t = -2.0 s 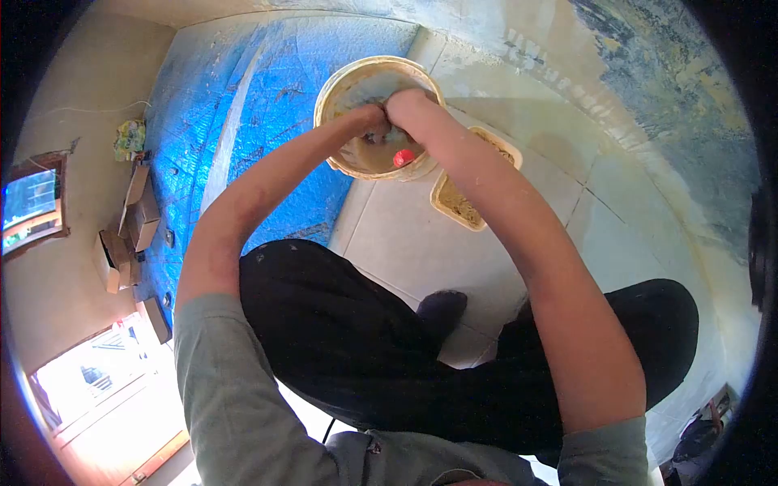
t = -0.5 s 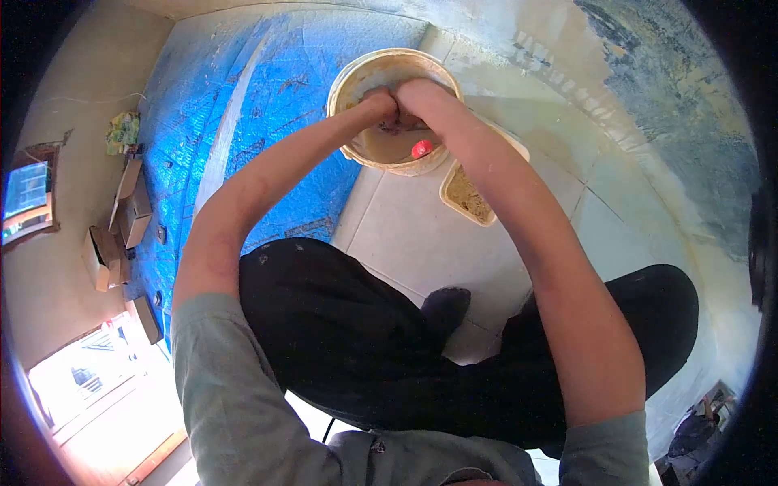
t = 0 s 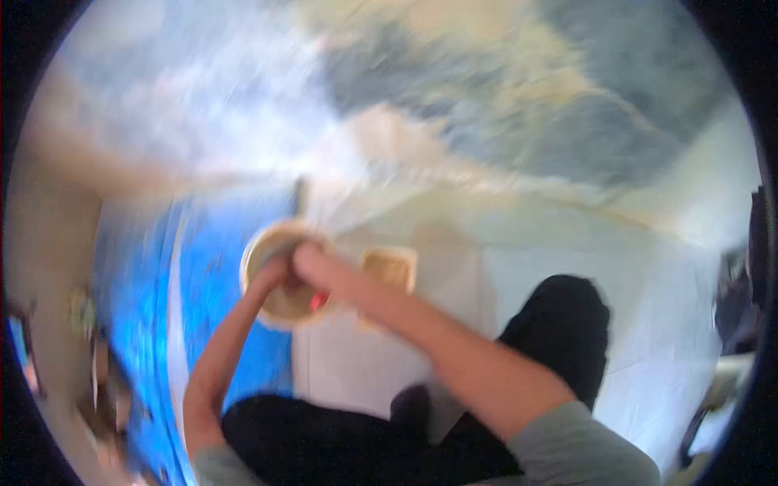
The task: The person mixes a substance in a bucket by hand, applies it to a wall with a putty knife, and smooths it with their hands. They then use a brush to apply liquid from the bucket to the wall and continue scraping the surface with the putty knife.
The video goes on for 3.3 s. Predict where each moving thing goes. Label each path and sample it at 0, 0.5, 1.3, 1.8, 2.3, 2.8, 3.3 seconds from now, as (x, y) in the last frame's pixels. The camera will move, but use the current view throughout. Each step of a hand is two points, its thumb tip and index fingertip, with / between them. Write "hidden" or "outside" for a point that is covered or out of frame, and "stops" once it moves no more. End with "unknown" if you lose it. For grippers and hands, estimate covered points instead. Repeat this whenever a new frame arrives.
left hand: (307, 274)/(302, 261) (257, 275)/(261, 261) (233, 77)/(231, 65) unknown
right hand: (301, 260)/(299, 261) (280, 281)/(272, 272) unknown

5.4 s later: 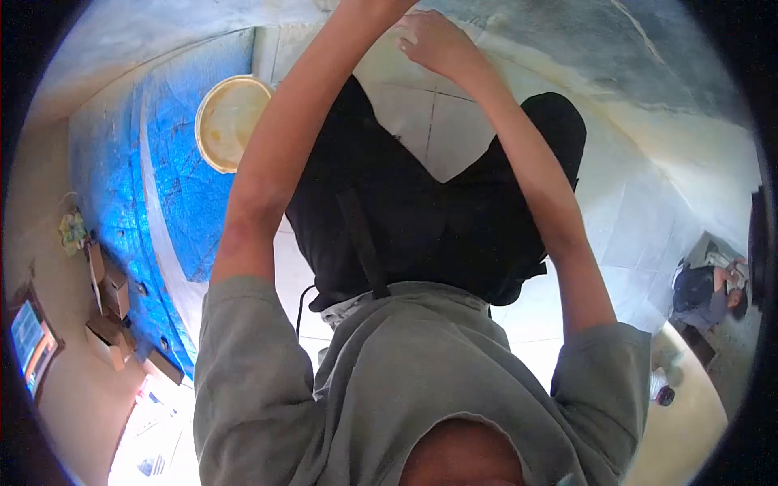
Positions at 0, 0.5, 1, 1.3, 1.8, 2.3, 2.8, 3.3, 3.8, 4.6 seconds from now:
small metal putty knife: hidden (394, 147) (388, 164) (384, 164) outside hidden hidden hidden hidden hidden

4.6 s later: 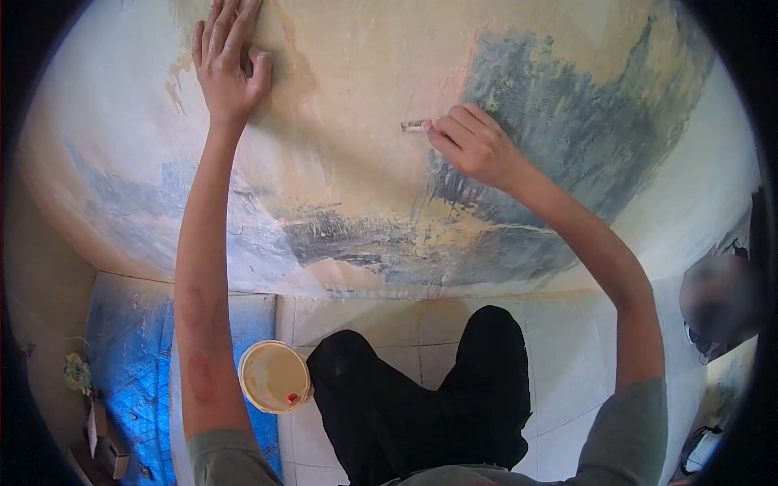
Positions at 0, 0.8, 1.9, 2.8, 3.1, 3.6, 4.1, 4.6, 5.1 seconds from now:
small metal putty knife: (418, 126) (436, 74) (432, 82) (441, 62) (444, 92) (455, 92) (425, 210) (403, 285) (407, 285)
wide paintbrush with red-tipped handle: (292, 397) (292, 397) (292, 397) (292, 397) (292, 397) (292, 397) (292, 397) (282, 391) (279, 380)
left hand: (271, 41)/outside (271, 37)/outside (254, 49)/outside (255, 49)/outside (252, 49)/outside (264, 43)/outside unknown
right hand: (447, 127)/(440, 120) (455, 113)/(446, 101) (453, 114)/(443, 105) (459, 98)/(458, 97) (459, 129)/(454, 125) (484, 95)/(466, 77) unknown

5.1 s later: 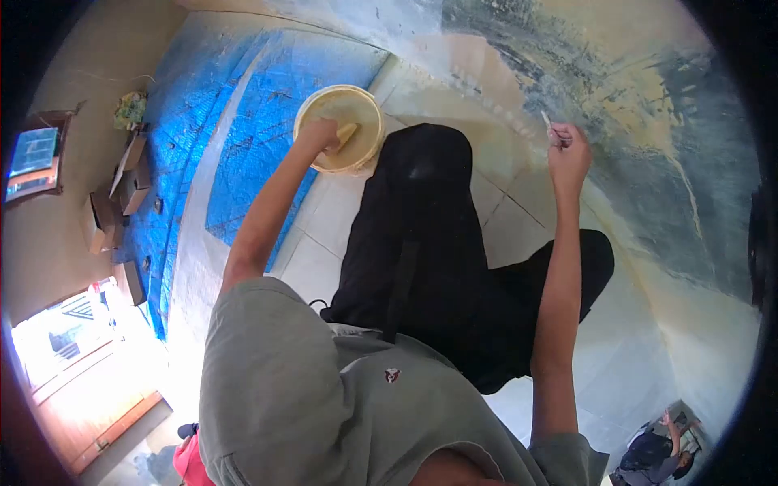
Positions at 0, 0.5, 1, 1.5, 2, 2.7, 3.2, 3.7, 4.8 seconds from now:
small metal putty knife: (551, 126) (545, 127) (557, 133) (552, 131) (548, 131) (529, 135) (515, 151) (503, 165) (504, 188)
wide paintbrush with red-tipped handle: (342, 136) (326, 132) (332, 125) (342, 127) hidden hidden (700, 80) hidden (676, 50)
left hand: (329, 146)/(327, 138) (317, 143)/(309, 156) (317, 140)/(307, 146) (315, 139)/(303, 141) outside unknown
right hand: (553, 134)/(555, 127) (549, 134)/(551, 127) (560, 139)/(561, 135) (557, 139)/(558, 137) (550, 137)/(551, 134) (528, 137)/(532, 137) (526, 144)/(527, 144) (508, 167)/(507, 164) (508, 183)/(507, 186)

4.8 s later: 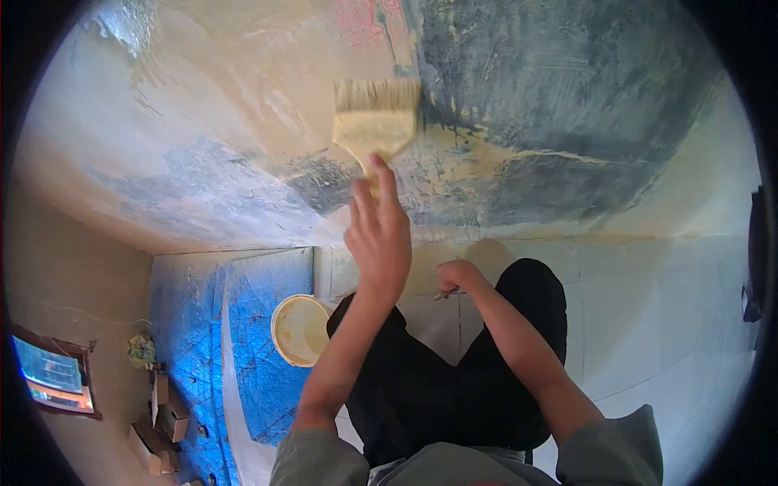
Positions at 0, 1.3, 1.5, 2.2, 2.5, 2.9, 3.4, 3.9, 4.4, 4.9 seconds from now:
small metal putty knife: (446, 293) (440, 289) (445, 290) (432, 265) (422, 250) (425, 197) (301, 8) outside (334, 74) (362, 72)
wide paintbrush with red-tipped handle: (374, 130) outside (386, 119) (288, 319) (313, 341) (315, 325) stops
left hand: (380, 190)/(375, 154) (340, 69)/(331, 31) (392, 181)/(391, 146) (295, 331)/(279, 323) (311, 347)/(299, 339) (347, 247)/(339, 233) (435, 266)/(436, 262) (441, 262)/(440, 260) (440, 271)/(439, 268) (438, 281)/(437, 278)
right hand: (446, 287)/(448, 288) (447, 284)/(450, 285) (450, 286)/(454, 285) (436, 267)/(439, 264) (424, 254)/(430, 249) (421, 197)/(420, 187) (349, 12)/(321, 10) outside (356, 48)/(337, 53) (403, 40)/(375, 37)

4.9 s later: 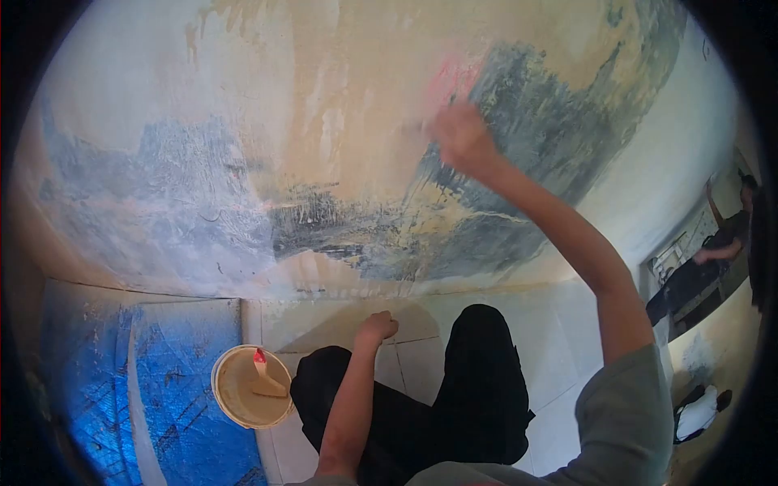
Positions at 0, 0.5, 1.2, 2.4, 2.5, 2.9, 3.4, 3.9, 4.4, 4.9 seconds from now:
small metal putty knife: (417, 128) (436, 88) (437, 51) (402, 50) (370, 135) (388, 90) (412, 90) (443, 39) (464, 61) (475, 10)
left hand: (394, 325)/(387, 325) (391, 323)/(383, 324) (395, 322)/(387, 325) (396, 324)/(389, 327) (394, 325)/(387, 327) (394, 324)/(387, 326) (399, 325)/(391, 327) (414, 251)/(414, 235) (435, 70)/(452, 52) (457, 23)/(470, 11)
right hand: (456, 117)/(446, 108) (456, 116)/(442, 103) (451, 77)/(445, 63) (426, 65)/(418, 63) (401, 102)/(393, 105) (420, 86)/(409, 82) (447, 73)/(438, 72) (466, 57)/(458, 52) (475, 78)/(469, 64) (488, 29)/(491, 23)

